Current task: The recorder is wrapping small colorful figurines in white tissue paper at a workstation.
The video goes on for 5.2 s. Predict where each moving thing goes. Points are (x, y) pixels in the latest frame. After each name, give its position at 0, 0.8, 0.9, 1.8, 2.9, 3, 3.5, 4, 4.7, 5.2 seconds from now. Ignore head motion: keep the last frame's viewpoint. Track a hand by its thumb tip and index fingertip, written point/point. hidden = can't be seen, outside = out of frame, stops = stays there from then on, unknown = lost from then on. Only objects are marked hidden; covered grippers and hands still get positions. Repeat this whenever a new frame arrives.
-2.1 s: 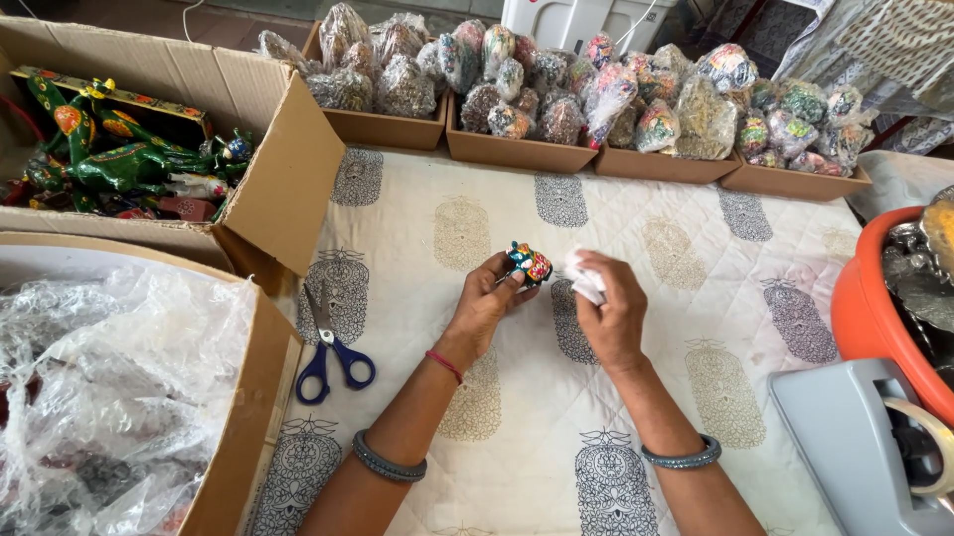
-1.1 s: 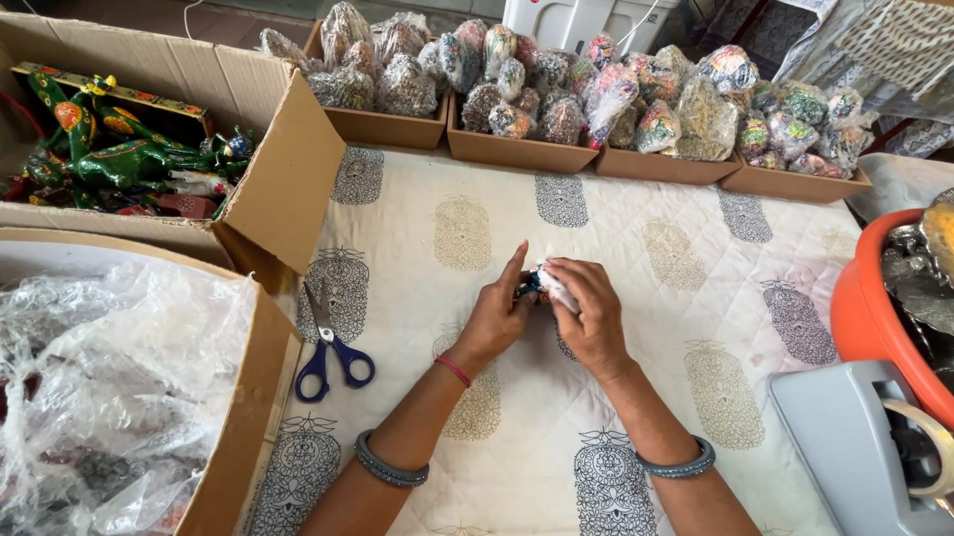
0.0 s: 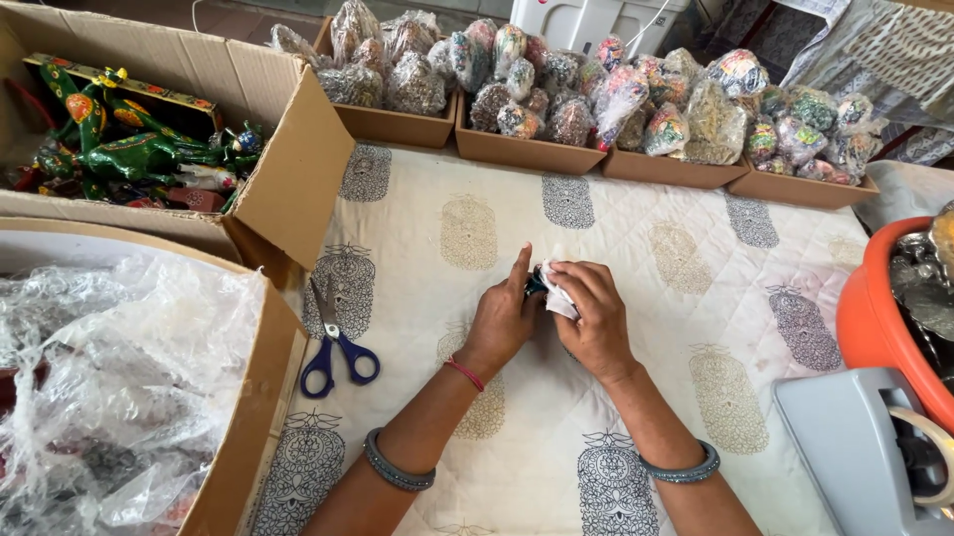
small teal painted elephant figurine: (535, 283) (534, 273) (532, 272) (544, 271) (536, 275) (538, 279) (540, 270) (527, 255) (543, 272) (535, 272)
white tissue paper: (558, 292) (558, 280) (556, 281) (568, 300) (570, 288) (570, 290) (587, 276) (566, 297) (590, 274) (556, 288)
left hand: (539, 295)/(525, 243) (533, 285)/(531, 250) (530, 282)/(530, 252) (539, 279)/(535, 249) (538, 292)/(531, 265) (540, 297)/(534, 266) (534, 288)/(526, 260) (527, 271)/(524, 255) (544, 288)/(540, 256) (537, 291)/(530, 262)
right hand: (557, 301)/(550, 274) (561, 293)/(553, 261) (561, 295)/(553, 265) (567, 286)/(563, 268) (556, 304)/(562, 291) (561, 299)/(571, 284) (583, 286)/(589, 266) (560, 306)/(549, 298) (589, 283)/(584, 266) (558, 304)/(547, 282)

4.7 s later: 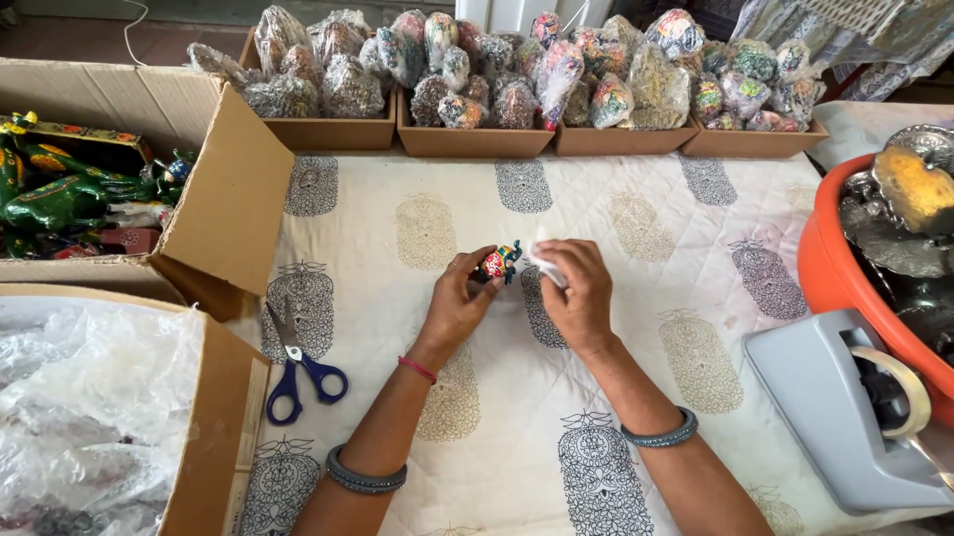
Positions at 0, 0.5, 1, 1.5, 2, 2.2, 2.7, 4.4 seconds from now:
small teal painted elephant figurine: (499, 264) (492, 265) (491, 285) (498, 266) (479, 249) (473, 249) (497, 271) (495, 280)
white tissue paper: (546, 261) (513, 278) (512, 268) (519, 265) (499, 273) (500, 287) (520, 265) (513, 277)
left hand: (501, 279)/(495, 248) (497, 284)/(486, 255) (499, 298)/(494, 271) (505, 285)/(495, 257) (479, 262)/(479, 249) (476, 260)/(467, 241) (503, 285)/(498, 258) unknown
right hand: (546, 269)/(538, 253) (518, 294)/(503, 274) (520, 290)/(502, 271) (523, 279)/(511, 253) (513, 298)/(497, 275) (512, 303)/(498, 290) (534, 275)/(522, 260) (512, 300)/(512, 278)

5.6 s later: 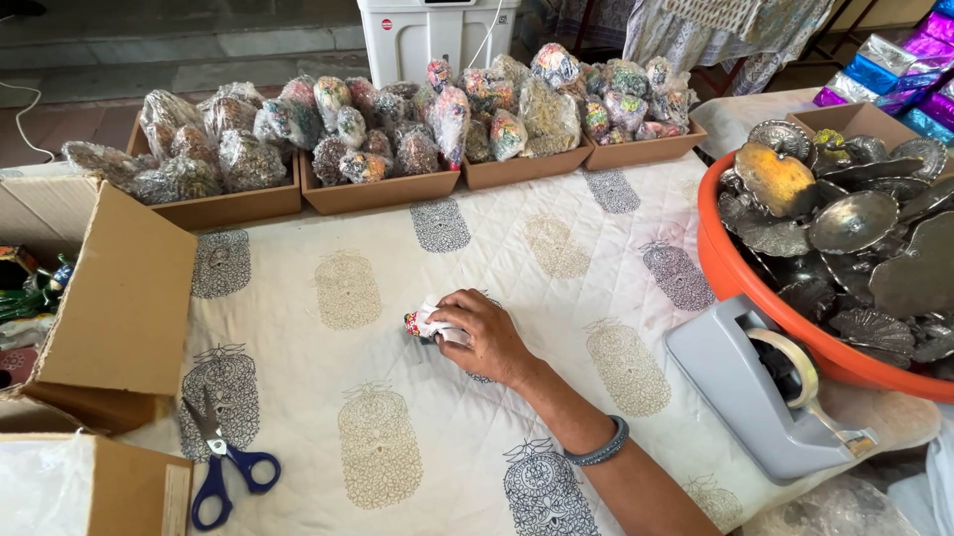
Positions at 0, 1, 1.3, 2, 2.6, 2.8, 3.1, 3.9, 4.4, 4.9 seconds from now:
small teal painted elephant figurine: (416, 325) (428, 316) (438, 320) (438, 322) (434, 312) (422, 314) (414, 309) (425, 315) (419, 315) (414, 302)
white tissue paper: (437, 322) (458, 320) (472, 316) (452, 300) (465, 287) (464, 283) (457, 284) (454, 291) (452, 290) (461, 308)
left hand: outside/(489, 516) (434, 337)/(420, 302) (432, 340)/(426, 298) (440, 341)/(410, 280) (427, 323)/(424, 298) (420, 318)/(423, 302) (411, 308)/(416, 296) (426, 330)/(420, 294) (425, 323)/(421, 304) (405, 308)/(412, 294)
right hand: (440, 340)/(433, 320) (469, 328)/(447, 315) (482, 316)/(468, 309) (452, 308)/(450, 295) (465, 306)/(454, 285) (459, 327)/(427, 298) (451, 333)/(420, 309) (459, 328)/(443, 303) (456, 331)/(426, 305) (462, 305)/(451, 281)

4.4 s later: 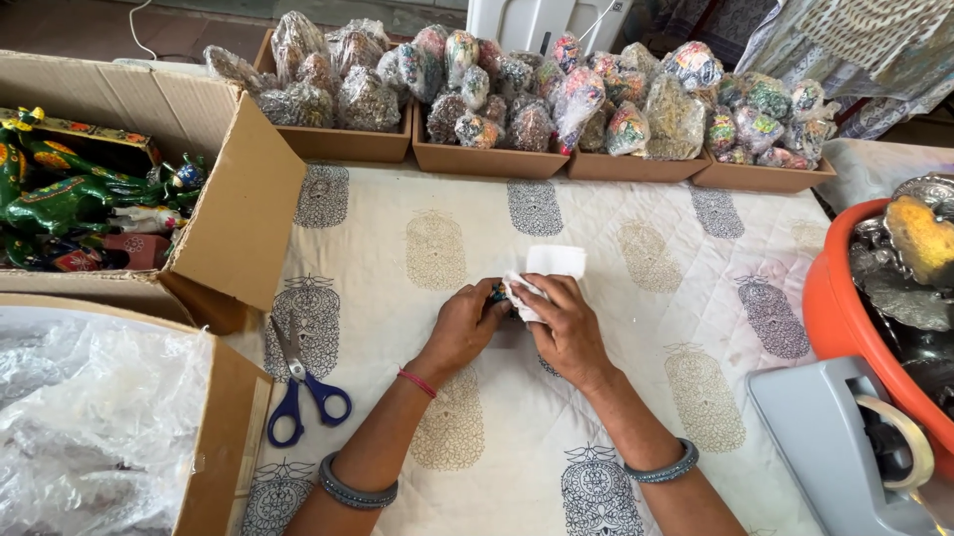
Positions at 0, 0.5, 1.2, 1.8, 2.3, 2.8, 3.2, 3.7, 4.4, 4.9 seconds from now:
small teal painted elephant figurine: (499, 295) (498, 281) (499, 279) (496, 284) (505, 293) (504, 291) (496, 287) (482, 278) (490, 293) (490, 293)
white tissue paper: (540, 277) (544, 297) (542, 291) (538, 294) (535, 282) (536, 284) (538, 281) (515, 301) (540, 291) (525, 304)
left hand: (505, 303)/(502, 284) (489, 284)/(496, 273) (489, 284)/(498, 267) (511, 302)/(485, 258) (511, 319)/(509, 257) (500, 299)/(503, 264) (487, 277)/(494, 260) (479, 277)/(484, 265) (479, 279)/(492, 254) (481, 283)/(497, 256)
right hand: (534, 319)/(513, 286) (545, 294)/(540, 268) (541, 294)/(538, 278) (524, 318)/(527, 303) (522, 305)/(521, 287) (532, 312)/(526, 286) (525, 319)/(514, 284) (518, 343)/(487, 313) (539, 319)/(523, 295) (520, 315)/(517, 291)

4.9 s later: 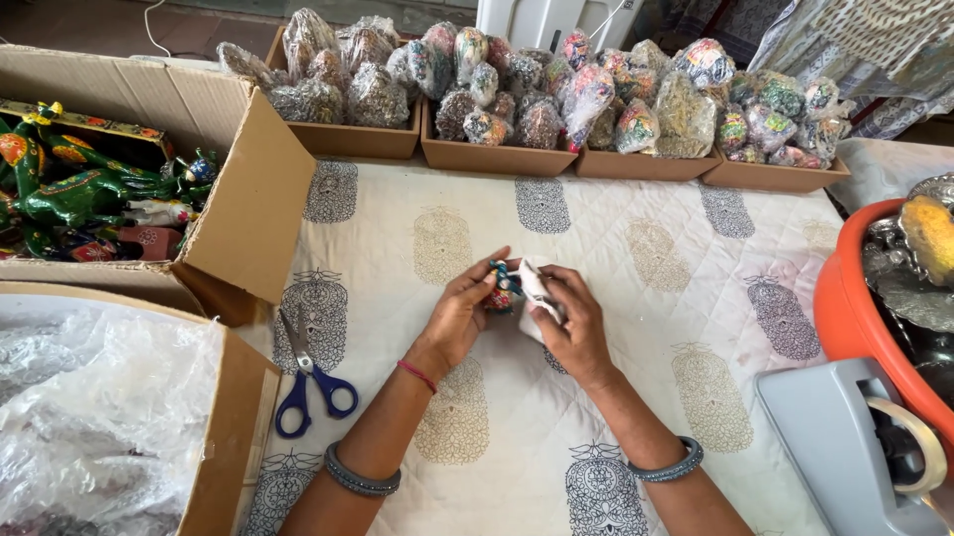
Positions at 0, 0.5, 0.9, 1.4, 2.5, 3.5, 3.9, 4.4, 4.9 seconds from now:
small teal painted elephant figurine: (502, 287) (508, 292) (517, 297) (517, 300) (498, 268) (513, 274) (511, 272) (517, 273) (497, 269)
white tissue paper: (537, 299) (541, 297) (545, 297) (557, 305) (534, 299) (538, 292) (542, 293) (549, 307) (539, 289)
left hand: (493, 278)/(510, 251) (522, 314)/(507, 254) (512, 317)/(513, 243) (519, 315)/(523, 265) (499, 281)/(492, 255) (503, 275)/(512, 267) (504, 276)/(507, 263) (516, 285)/(509, 261) (505, 279)/(499, 269)
right hand: (532, 310)/(529, 287) (533, 317)/(539, 294) (533, 301)/(536, 278) (542, 305)/(538, 286) (534, 324)/(524, 305) (528, 309)/(527, 277) (532, 317)/(525, 289) (550, 304)/(538, 290) (536, 316)/(523, 279)

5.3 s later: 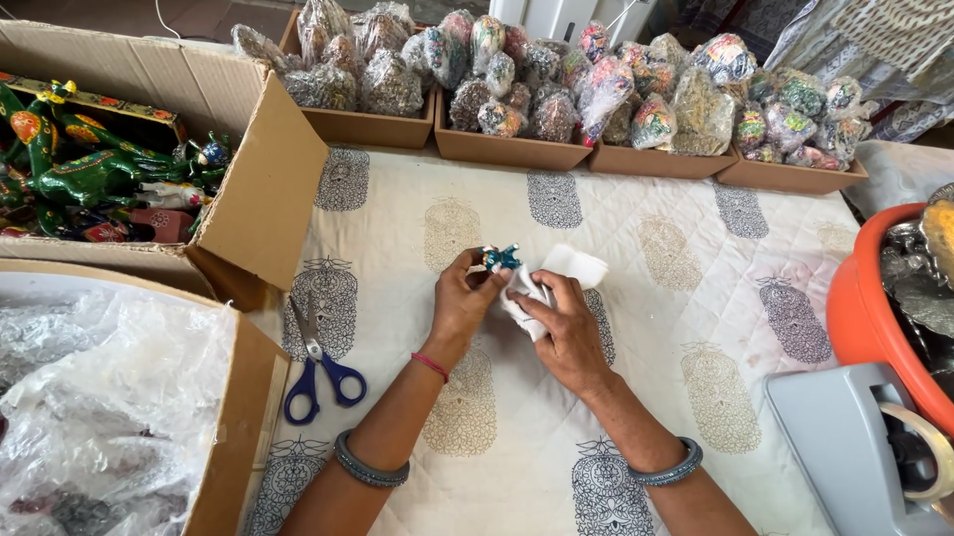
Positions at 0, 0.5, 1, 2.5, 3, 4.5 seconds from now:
small teal painted elephant figurine: (501, 261) (511, 266) (516, 278) (504, 288) (513, 294) (514, 296)
white tissue paper: (537, 292) (548, 299) (557, 284) (541, 297) (546, 296) (554, 295)
left hand: (507, 273)/(499, 259) (511, 276)/(512, 250) (517, 290)/(515, 249) (508, 305)/(507, 238) (513, 311)/(510, 238) (526, 309)/(531, 280)
right hand: (537, 320)/(518, 296) (544, 300)/(540, 283) (555, 296)/(552, 266) (538, 316)/(528, 290) (536, 316)/(532, 298) (554, 308)/(544, 288)

